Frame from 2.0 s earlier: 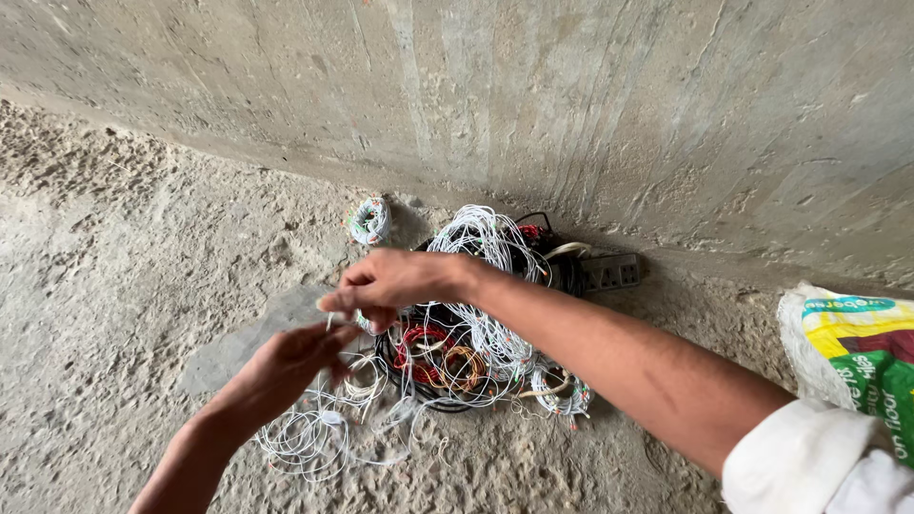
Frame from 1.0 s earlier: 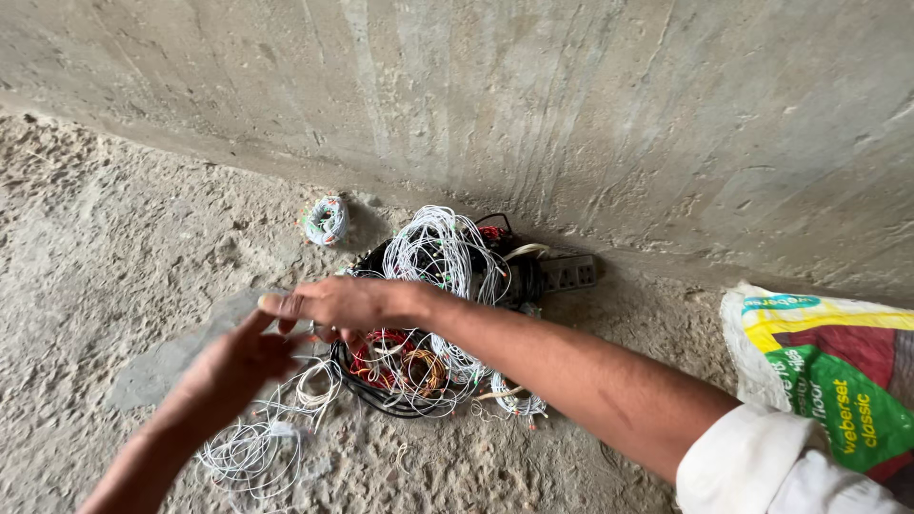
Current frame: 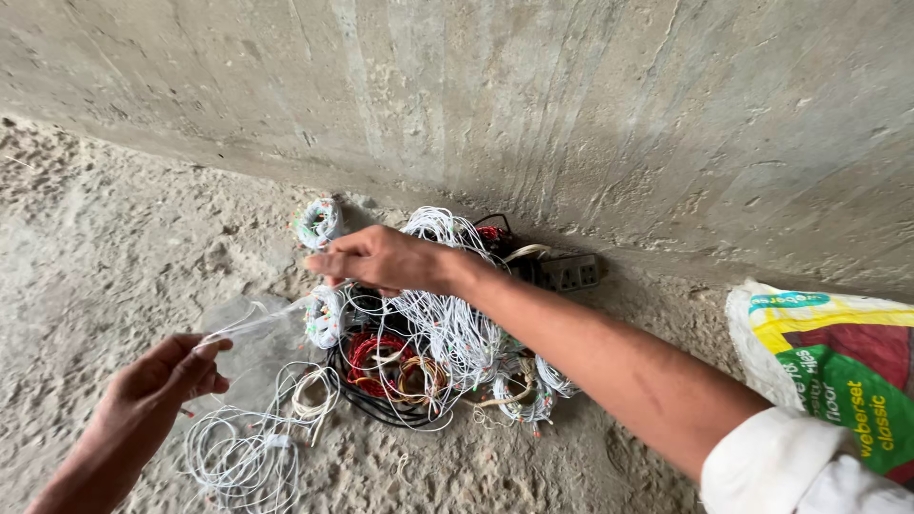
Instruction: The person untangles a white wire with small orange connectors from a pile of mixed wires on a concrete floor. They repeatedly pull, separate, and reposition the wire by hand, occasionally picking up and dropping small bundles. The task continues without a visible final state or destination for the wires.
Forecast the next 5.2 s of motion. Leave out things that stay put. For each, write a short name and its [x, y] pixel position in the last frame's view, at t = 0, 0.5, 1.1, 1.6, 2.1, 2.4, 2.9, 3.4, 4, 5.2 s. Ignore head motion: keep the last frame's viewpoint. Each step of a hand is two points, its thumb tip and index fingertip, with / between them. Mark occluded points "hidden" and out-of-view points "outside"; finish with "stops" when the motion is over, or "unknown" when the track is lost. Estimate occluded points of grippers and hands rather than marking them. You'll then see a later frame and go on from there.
tangled white wire with small orange connectors: [446, 314] [444, 319] [442, 329] [423, 270] [449, 329] [441, 320] [437, 308] [442, 322] [438, 314] [444, 325]
left hand: [202, 353]/[219, 356] [232, 376]/[184, 337] [96, 336]/[133, 349] [211, 353]/[220, 362] [227, 358]/[247, 351] [237, 374]/[263, 372] [227, 372]/[246, 360] [258, 325]/[281, 348] [91, 311]/[146, 321] [10, 299]/[70, 333]
right hand: [320, 257]/[336, 288] [335, 307]/[313, 301] [297, 346]/[287, 346] [286, 386]/[265, 288] [372, 251]/[376, 282] [380, 232]/[363, 252] [391, 237]/[391, 240] [323, 306]/[350, 347] [383, 286]/[400, 279] [343, 299]/[343, 293]

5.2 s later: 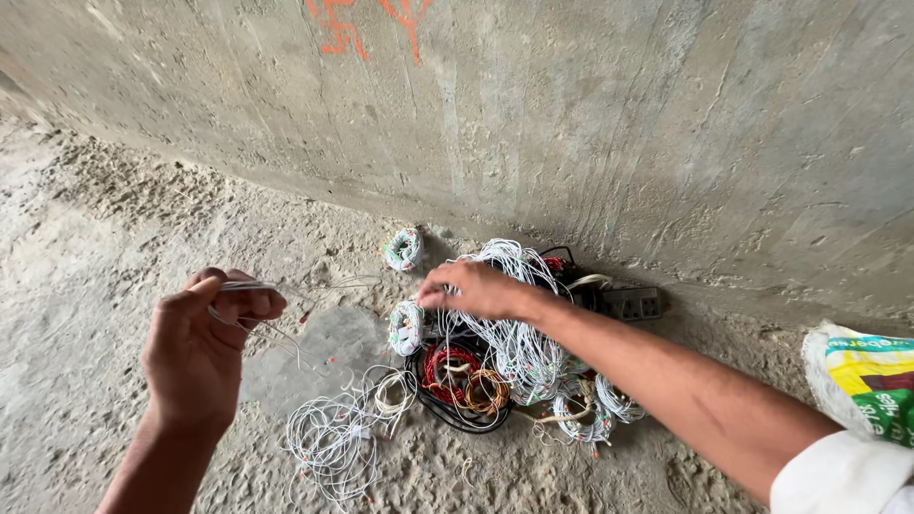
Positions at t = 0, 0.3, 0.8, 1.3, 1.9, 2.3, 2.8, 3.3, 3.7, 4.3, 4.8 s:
tangled white wire with small orange connectors: [511, 336] [510, 332] [508, 333] [503, 320] [501, 308] [501, 306] [511, 327] [511, 329] [508, 325] [485, 330] [451, 344]
left hand: [200, 279]/[234, 308] [202, 283]/[212, 276] [326, 302]/[352, 320] [252, 295]/[282, 311] [257, 319]/[288, 338] [289, 364]/[299, 385] [326, 362]/[313, 303] [315, 320]/[345, 349] [269, 302]/[300, 329] [266, 311]/[293, 333] [407, 321]/[372, 263]
right hand: [422, 306]/[420, 303] [405, 283]/[402, 305] [415, 319]/[421, 307] [419, 281]/[428, 287] [412, 223]/[401, 230] [425, 230]/[417, 252] [399, 270]/[412, 306] [433, 313]/[443, 310] [448, 285]/[445, 284] [463, 247]/[458, 255] [394, 283]/[392, 291]

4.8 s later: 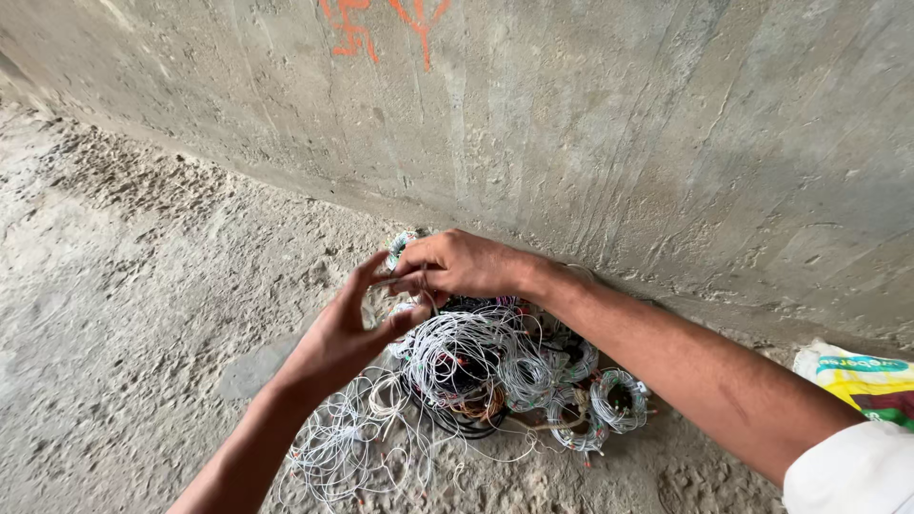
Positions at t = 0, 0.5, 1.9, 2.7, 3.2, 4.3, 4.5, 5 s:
tangled white wire with small orange connectors: [457, 346] [444, 358] [442, 227] [464, 300] [485, 337] [475, 318] stops
left hand: [416, 320]/[381, 262] [368, 276]/[385, 296] [296, 247]/[319, 260] [288, 264]/[300, 267] [257, 258]/[271, 265] [208, 302]/[233, 312] [157, 323]/[184, 326] [151, 349]/[175, 350]
right hand: [403, 282]/[400, 291] [456, 371]/[430, 328] [473, 36]/[450, 36] [457, 166]/[438, 163] [404, 323]/[382, 260] [430, 202]/[427, 222] [458, 257]/[464, 269] [478, 252]/[467, 266]

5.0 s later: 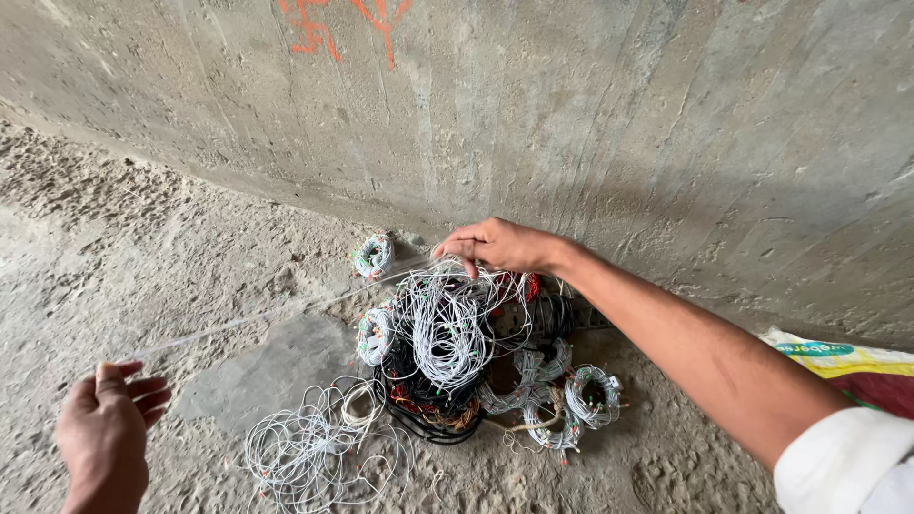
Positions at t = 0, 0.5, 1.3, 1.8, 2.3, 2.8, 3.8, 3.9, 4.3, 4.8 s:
tangled white wire with small orange connectors: [448, 321] [452, 325] [442, 335] [449, 330] [450, 351] [452, 353] [451, 355] [453, 346] [453, 317] [465, 332]
left hand: [107, 368]/[135, 367] [112, 387]/[142, 386] [377, 332]/[375, 304] [328, 336]/[343, 342] [327, 314]/[339, 312] [347, 356]/[354, 323] [366, 353]/[369, 338] [357, 354]/[369, 356] [214, 309]/[246, 320] [356, 356]/[353, 330]
right hand: [451, 254]/[441, 268] [464, 257]/[454, 270] [404, 285]/[405, 296] [444, 276]/[454, 283] [360, 346]/[346, 346] [389, 338]/[390, 359] [349, 343]/[357, 341] [370, 335]/[375, 332] [407, 201]/[394, 221] [348, 335]/[351, 329]

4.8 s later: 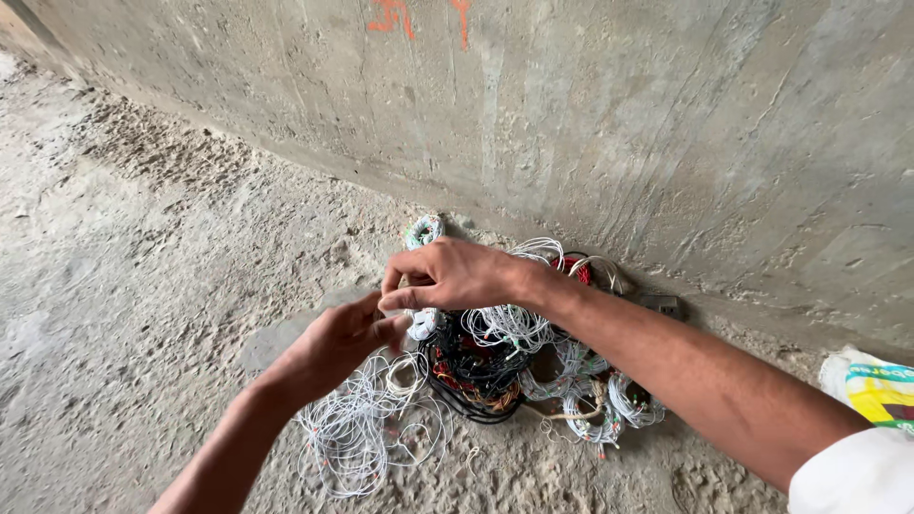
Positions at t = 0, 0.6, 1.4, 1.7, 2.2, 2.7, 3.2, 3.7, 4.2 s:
tangled white wire with small orange connectors: [511, 317] [512, 272] [505, 280] [505, 280] [481, 287] [469, 334] [475, 306] [476, 328] [482, 326]
left hand: [404, 329]/[400, 304] [375, 300]/[397, 320] [400, 325]/[406, 302] [358, 314]/[374, 298] [292, 296]/[302, 301] [393, 350]/[371, 282] [310, 283]/[333, 308] [376, 343]/[291, 289] [353, 299]/[377, 291]
right hand: [397, 308]/[399, 303] [489, 144]/[470, 135] [408, 319]/[408, 318] [402, 304]/[404, 291] [436, 179]/[435, 161] [383, 314]/[381, 305] [468, 212]/[458, 193] [427, 299]/[429, 302] [443, 314]/[454, 307]

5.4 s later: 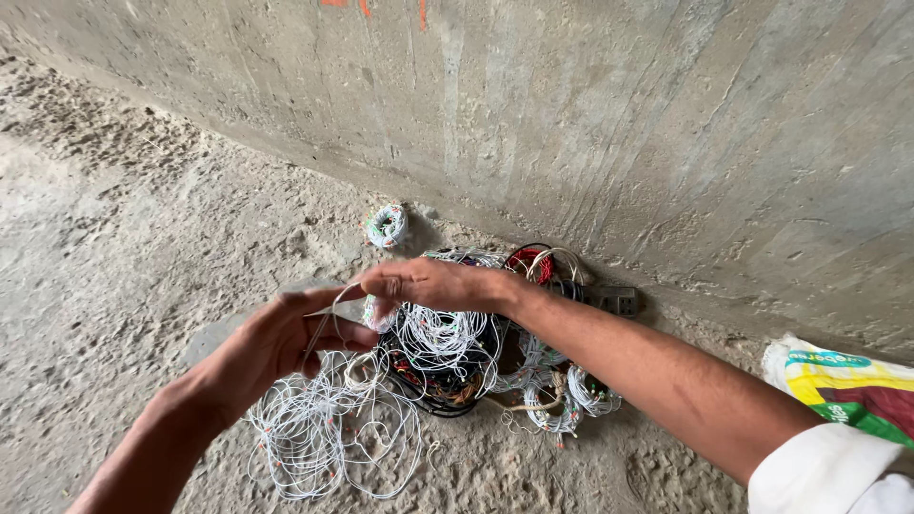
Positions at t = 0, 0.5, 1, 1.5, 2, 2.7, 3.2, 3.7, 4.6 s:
tangled white wire with small orange connectors: [443, 328] [447, 319] [447, 324] [445, 309] [449, 299] [453, 317] [450, 328] stops
left hand: [312, 290]/[368, 293] [272, 291]/[299, 292] [373, 327]/[378, 288] [332, 272]/[350, 302] [262, 253]/[289, 273] [236, 280]/[263, 286] [262, 307]/[275, 322] [358, 350]/[355, 294] [357, 336]/[363, 346]
right hand: [381, 286]/[363, 292] [431, 289]/[447, 292] [382, 301]/[386, 313] [403, 246]/[394, 264] [485, 215]/[488, 217] [418, 289]/[415, 252] [409, 279]/[397, 297] [375, 304]/[378, 321] [373, 328]/[375, 307]

